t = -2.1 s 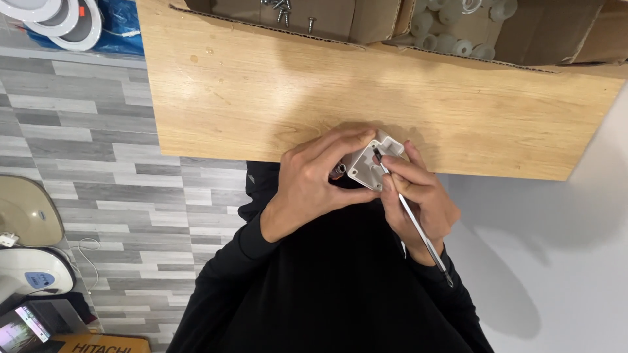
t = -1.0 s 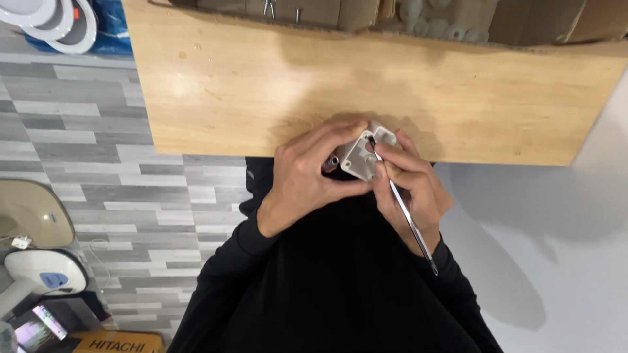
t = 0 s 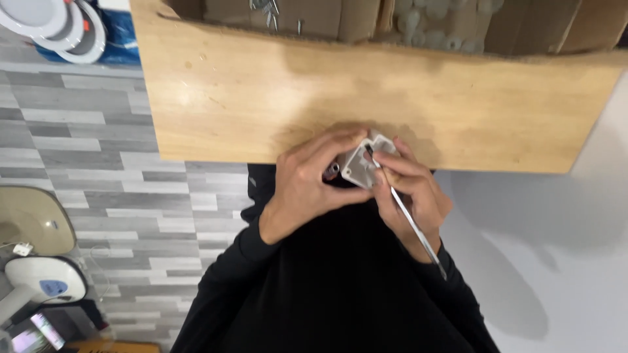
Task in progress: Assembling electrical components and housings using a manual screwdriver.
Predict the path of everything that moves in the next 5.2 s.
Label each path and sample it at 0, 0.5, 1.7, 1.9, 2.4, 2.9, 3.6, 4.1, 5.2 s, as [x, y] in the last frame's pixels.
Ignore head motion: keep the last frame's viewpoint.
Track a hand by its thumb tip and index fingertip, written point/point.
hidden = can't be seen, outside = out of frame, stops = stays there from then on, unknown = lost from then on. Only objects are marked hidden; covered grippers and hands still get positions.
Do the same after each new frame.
white plastic housing: [367, 161] [372, 157] [366, 266] [358, 282] [318, 220] [343, 178] [380, 153] [390, 152] [380, 136]
metal screwdriver shaft: [405, 213] [418, 220] [486, 153] [492, 155] [487, 159] [491, 153] [530, 137] [524, 136] [485, 190]
orange screwdriver handle: [332, 172] [333, 166] [307, 287] [298, 304] [300, 264] [327, 227] [336, 161] [343, 151] hidden
left hand: [381, 188]/[363, 140] [384, 181]/[367, 134] [388, 282]/[354, 241] [378, 296]/[341, 261] [283, 260]/[306, 174] [326, 210]/[345, 140] [388, 185]/[388, 124] [396, 177]/[390, 123] [384, 166]/[379, 105]
right hand: [372, 168]/[379, 173] [380, 176]/[387, 179] [479, 112]/[490, 112] [474, 117]/[481, 121] [464, 126]/[471, 126] [467, 121]/[476, 119] [490, 112]/[481, 100] [488, 110]/[475, 98] [434, 170]/[430, 157]

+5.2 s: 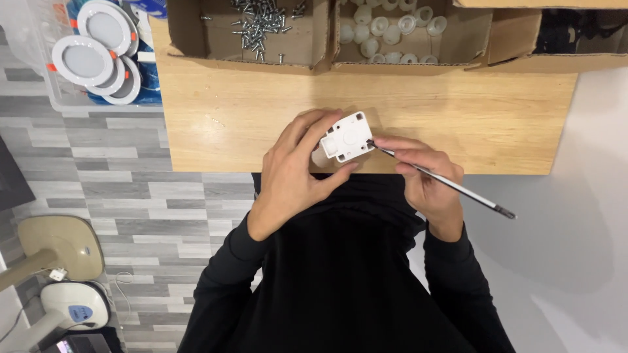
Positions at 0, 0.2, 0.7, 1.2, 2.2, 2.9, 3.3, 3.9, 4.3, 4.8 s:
metal screwdriver shaft: [442, 179] [431, 184] [429, 185] [428, 189] [427, 193] [409, 186] [395, 174] [392, 174] [395, 173] [412, 175]
right hand: [394, 164]/[393, 154] [382, 166]/[382, 158] [383, 170]/[380, 162] [378, 173]/[379, 165] [381, 179]/[379, 169] [366, 170]/[370, 158] [353, 155]/[356, 150] [350, 150]/[350, 152] [353, 149]/[354, 150] [370, 148]/[368, 149]

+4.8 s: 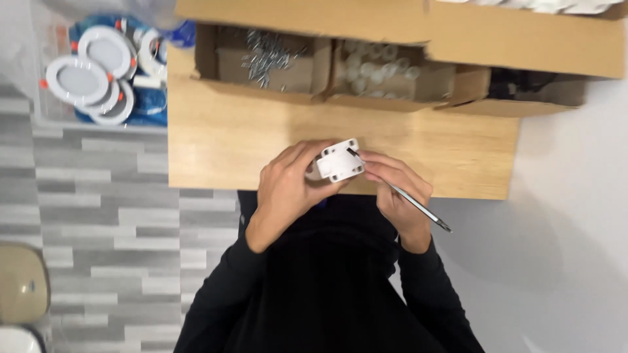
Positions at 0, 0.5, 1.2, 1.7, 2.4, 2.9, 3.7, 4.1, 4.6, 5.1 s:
white plastic housing: [339, 161] [359, 170] hidden hidden hidden hidden hidden hidden hidden hidden
metal screwdriver shaft: [398, 189] [476, 158] [473, 160] [452, 164] [413, 164] [388, 167] [392, 150] [375, 144] [404, 132] [392, 134]
orange screwdriver handle: hidden [333, 174] [435, 6] [324, 163] [299, 177] [299, 185] [362, 177] [393, 164] [429, 148] [465, 132]
white socket housing with blue cover: hidden hidden hidden hidden hidden [192, 54] [192, 54] [207, 47] [198, 57] [105, 136]
left hand: [348, 182]/[335, 142] [360, 195]/[363, 149] outside [351, 168]/[350, 144] [331, 182]/[332, 160] [320, 185]/[316, 168] [178, 145]/[154, 128] [206, 62]/[202, 31] [199, 71]/[194, 50] [121, 152]/[90, 127]
right hand: [363, 166]/[361, 167] [448, 133]/[441, 131] [447, 140]/[437, 135] [425, 154]/[427, 147] [381, 165]/[381, 157] [351, 171]/[355, 165] [380, 145]/[367, 160] [389, 139]/[388, 141] [425, 123]/[422, 121] [340, 156]/[339, 147]

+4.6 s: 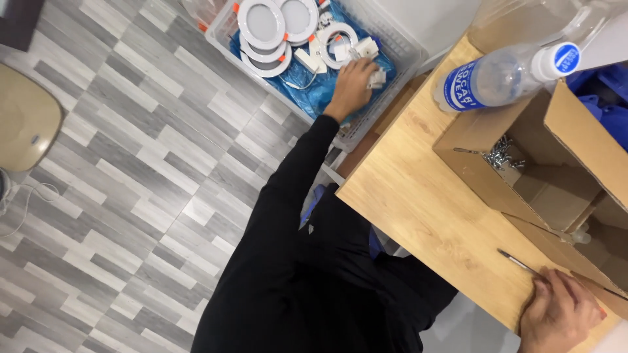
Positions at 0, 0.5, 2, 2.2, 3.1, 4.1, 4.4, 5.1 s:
orange screwdriver handle: [555, 302] [586, 307] stops
white socket housing with blue cover: [374, 77] [368, 149] [520, 297] [524, 296] [527, 300] [517, 295] [522, 296] [491, 276]
translucent plastic gland nut: hidden hidden [447, 265] [441, 258] [441, 270] hidden hidden [548, 286]
left hand: [363, 87]/[377, 70] [360, 164]/[368, 136] [529, 314]/[551, 316] [517, 301]/[541, 304] [524, 302]/[561, 318] [523, 310]/[544, 311] [521, 300]/[541, 315] outside
right hand: [548, 272]/[549, 271] [490, 267]/[497, 260] [491, 291]/[532, 277] [496, 293]/[536, 278] [493, 290]/[536, 278] [488, 290]/[528, 275] [491, 291]/[533, 277] [475, 282]/[509, 270]

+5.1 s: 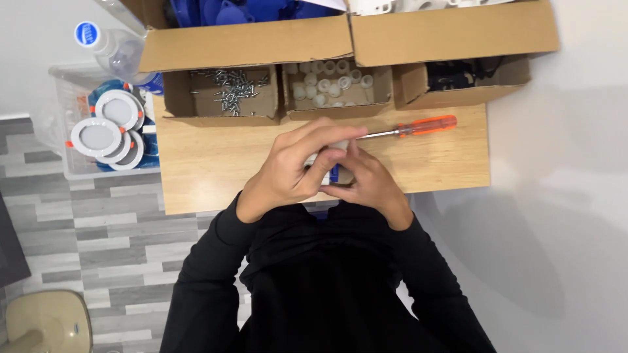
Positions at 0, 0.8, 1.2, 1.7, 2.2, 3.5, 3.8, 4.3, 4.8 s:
metal screwdriver shaft: [377, 134] [377, 134] [370, 136] [362, 137] [389, 160] [378, 187] stops
orange screwdriver handle: [428, 126] [428, 126] [428, 126] [424, 131] [465, 173] [456, 189] [451, 186] stops
translucent plastic gland nut: [339, 146] [473, 80] [442, 88] stops
left hand: [343, 149]/[366, 130] [476, 78]/[469, 80] [413, 132]/[415, 123] [346, 198]/[341, 167] [332, 181]/[329, 165] stops
right hand: [321, 185]/[328, 156] [317, 189]/[325, 154] [327, 190]/[334, 148] [415, 138]/[415, 121] [465, 174]/[465, 165] [452, 182]/[449, 190] [442, 196]/[449, 186] [443, 189]/[449, 180] [447, 179]/[445, 177]

